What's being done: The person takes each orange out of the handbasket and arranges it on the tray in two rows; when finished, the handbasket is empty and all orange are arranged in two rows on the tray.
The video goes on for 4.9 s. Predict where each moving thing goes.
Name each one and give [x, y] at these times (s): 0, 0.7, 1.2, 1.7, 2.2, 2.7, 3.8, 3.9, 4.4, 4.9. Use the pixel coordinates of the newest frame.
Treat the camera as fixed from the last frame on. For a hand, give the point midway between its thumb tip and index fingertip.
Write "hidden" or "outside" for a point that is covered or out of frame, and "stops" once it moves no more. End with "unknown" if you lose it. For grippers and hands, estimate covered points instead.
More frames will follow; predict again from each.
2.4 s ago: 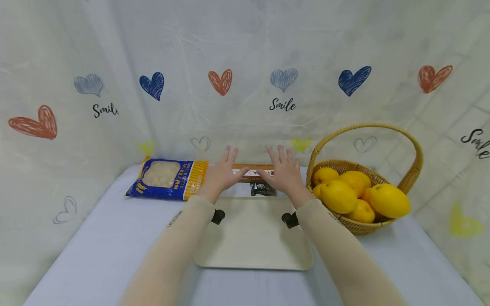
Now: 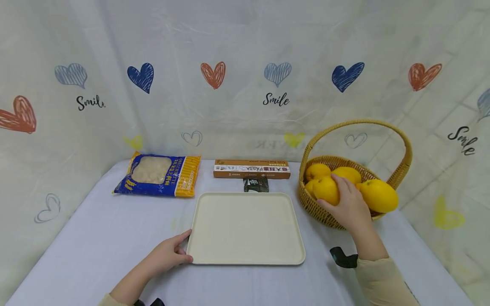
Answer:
orange: [327, 190] [255, 187] [226, 196] [212, 197] [208, 195] stops
right hand: [331, 187] [259, 185] [229, 193] [217, 193] [214, 191] [214, 192] [299, 166] [316, 165] [372, 174] [379, 183]

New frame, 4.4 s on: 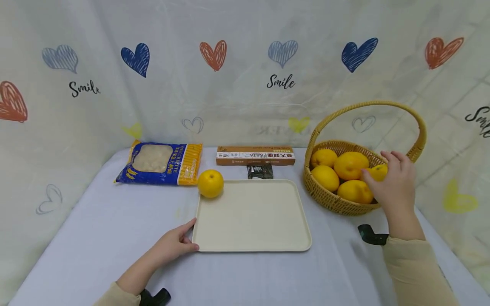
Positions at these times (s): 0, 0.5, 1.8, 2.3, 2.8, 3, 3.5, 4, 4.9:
orange: [384, 176] [384, 177] [359, 167] [308, 168] [270, 173] [258, 176] [242, 181] [236, 182] hidden
right hand: [383, 161] [390, 170] [368, 159] [315, 164] [274, 167] [262, 170] [247, 175] [240, 176] unknown

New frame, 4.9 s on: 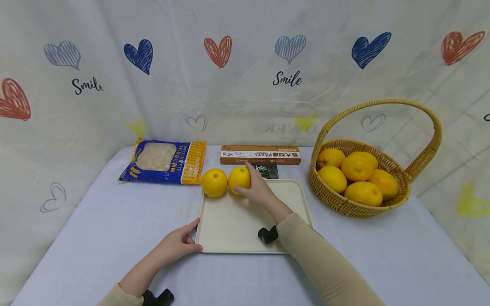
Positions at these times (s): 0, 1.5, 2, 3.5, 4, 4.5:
orange: [358, 167] [358, 167] [358, 166] [359, 164] [362, 163] [342, 166]

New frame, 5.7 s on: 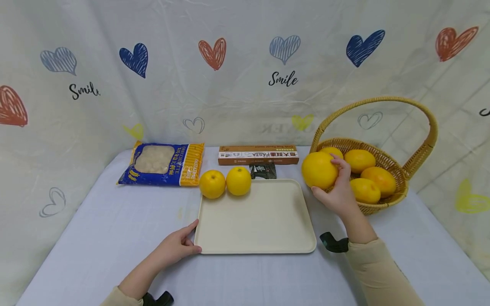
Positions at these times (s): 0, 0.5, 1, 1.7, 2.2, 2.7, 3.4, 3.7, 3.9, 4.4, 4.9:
orange: [319, 170] [313, 172] [314, 172] [295, 178] [270, 178] [265, 180] stops
right hand: [330, 174] [319, 173] [320, 171] [301, 175] [276, 174] [271, 177] [271, 177] [271, 176] [276, 175] [338, 169] [363, 177]

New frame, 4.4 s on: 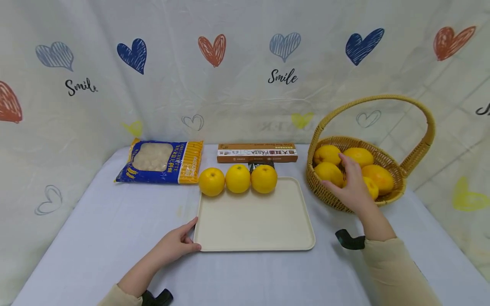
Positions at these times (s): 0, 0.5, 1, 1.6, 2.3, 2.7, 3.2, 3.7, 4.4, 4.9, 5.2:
orange: [365, 188] [365, 188] [359, 188] [359, 187] [362, 177] [352, 171] [335, 173] [312, 176] [296, 181] [292, 182] [292, 181]
right hand: [337, 167] [362, 175] [362, 181] [361, 183] [371, 174] [362, 170] [345, 173] [321, 175] [305, 178] [301, 180] [300, 180]

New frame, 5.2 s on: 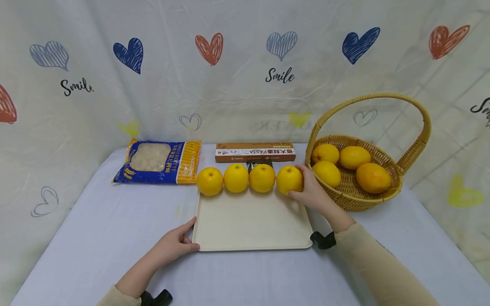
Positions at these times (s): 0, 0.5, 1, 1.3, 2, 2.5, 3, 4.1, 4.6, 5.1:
orange: [327, 174] [327, 174] [327, 174] [327, 174] [327, 174] [327, 174] [326, 172] [335, 164] [317, 166] [267, 180]
right hand: [299, 179] [298, 178] [297, 177] [296, 177] [308, 172] [336, 159] [332, 166] [345, 158] [324, 164] [276, 179]

